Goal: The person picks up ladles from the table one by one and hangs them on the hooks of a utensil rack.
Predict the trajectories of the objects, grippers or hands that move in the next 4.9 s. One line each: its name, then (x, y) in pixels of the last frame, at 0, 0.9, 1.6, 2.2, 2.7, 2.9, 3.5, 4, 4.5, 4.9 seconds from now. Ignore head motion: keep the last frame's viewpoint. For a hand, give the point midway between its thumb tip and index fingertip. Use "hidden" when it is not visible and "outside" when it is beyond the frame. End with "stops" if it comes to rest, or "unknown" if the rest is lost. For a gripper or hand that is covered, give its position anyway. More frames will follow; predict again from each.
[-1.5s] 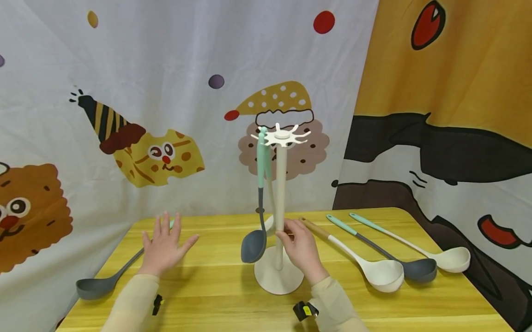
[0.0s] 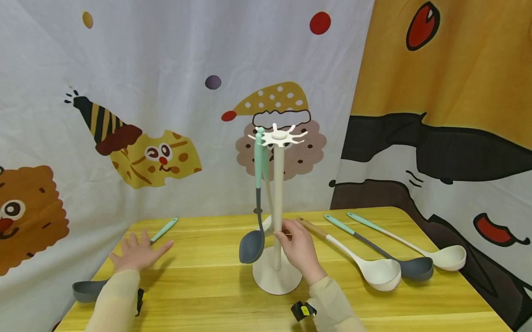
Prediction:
grey ladle with mint handle: (151, 243) (151, 243) (139, 252) (138, 254) (138, 256) (138, 256) (143, 252) (152, 243) (161, 235) (168, 229)
left hand: (156, 239) (150, 249) (143, 258) (134, 261) (130, 263) (129, 263) (136, 260) (148, 250) (159, 243) (166, 239)

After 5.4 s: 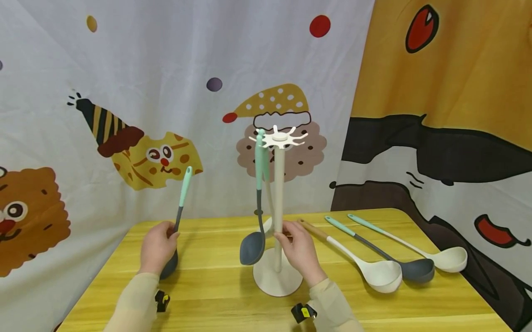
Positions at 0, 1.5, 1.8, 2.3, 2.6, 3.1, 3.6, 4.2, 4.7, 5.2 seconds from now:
grey ladle with mint handle: (177, 223) (208, 208) (215, 208) (230, 209) (240, 211) (244, 213) (251, 214) (256, 215) (259, 214) (263, 213)
left hand: (177, 232) (210, 225) (218, 226) (233, 229) (243, 234) (248, 235) (256, 236) (262, 239) (264, 236) (265, 233)

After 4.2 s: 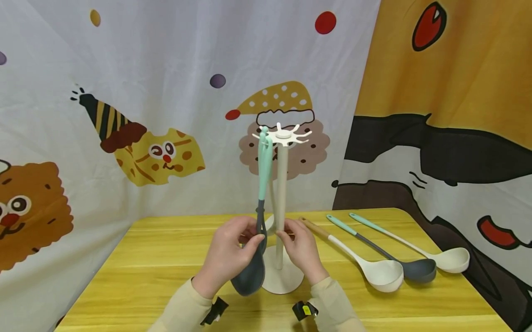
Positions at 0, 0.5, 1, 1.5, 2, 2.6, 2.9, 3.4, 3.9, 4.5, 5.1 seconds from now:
grey ladle with mint handle: (260, 214) (262, 212) (266, 212) (265, 212) (251, 198) stops
left hand: (264, 237) (266, 234) (267, 231) (259, 234) (248, 231) (239, 227) (235, 225) (231, 217) (225, 194) (228, 160) unknown

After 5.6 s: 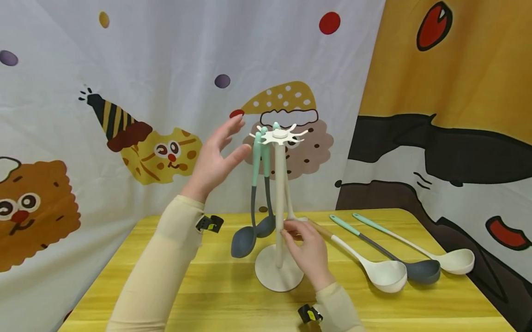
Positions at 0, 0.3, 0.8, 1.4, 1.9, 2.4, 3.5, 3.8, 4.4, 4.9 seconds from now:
left hand: (248, 130) (253, 130) (260, 129) stops
right hand: (284, 230) (293, 227) (305, 223) (314, 222) (316, 225) (322, 228) (327, 230) (328, 233) (332, 247) (338, 244)

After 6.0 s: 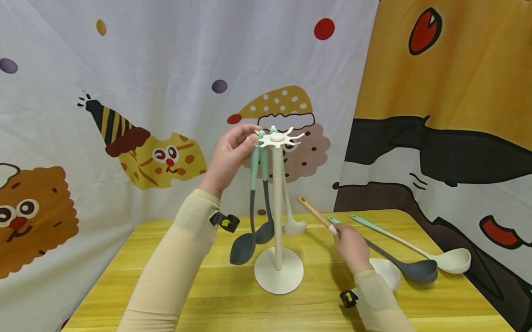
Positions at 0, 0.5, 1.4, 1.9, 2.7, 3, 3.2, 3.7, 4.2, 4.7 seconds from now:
white ladle with wooden handle: (347, 243) (341, 233) (338, 219) (336, 210) (335, 200) (331, 199) (330, 199) (325, 194) (317, 196) (312, 197)
right hand: (335, 233) (335, 222) (332, 210) (333, 204) (332, 196) (328, 195) (328, 195) (322, 192) (314, 193) (309, 194)

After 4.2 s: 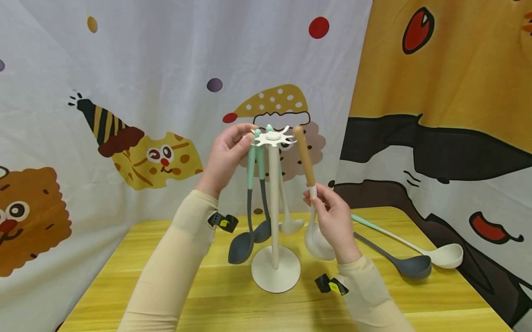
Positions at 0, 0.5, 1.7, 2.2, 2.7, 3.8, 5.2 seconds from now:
white ladle with wooden handle: (313, 195) (308, 195) (301, 196) stops
right hand: (310, 192) (305, 193) (302, 195) (303, 199) (302, 206) (311, 221) (334, 230)

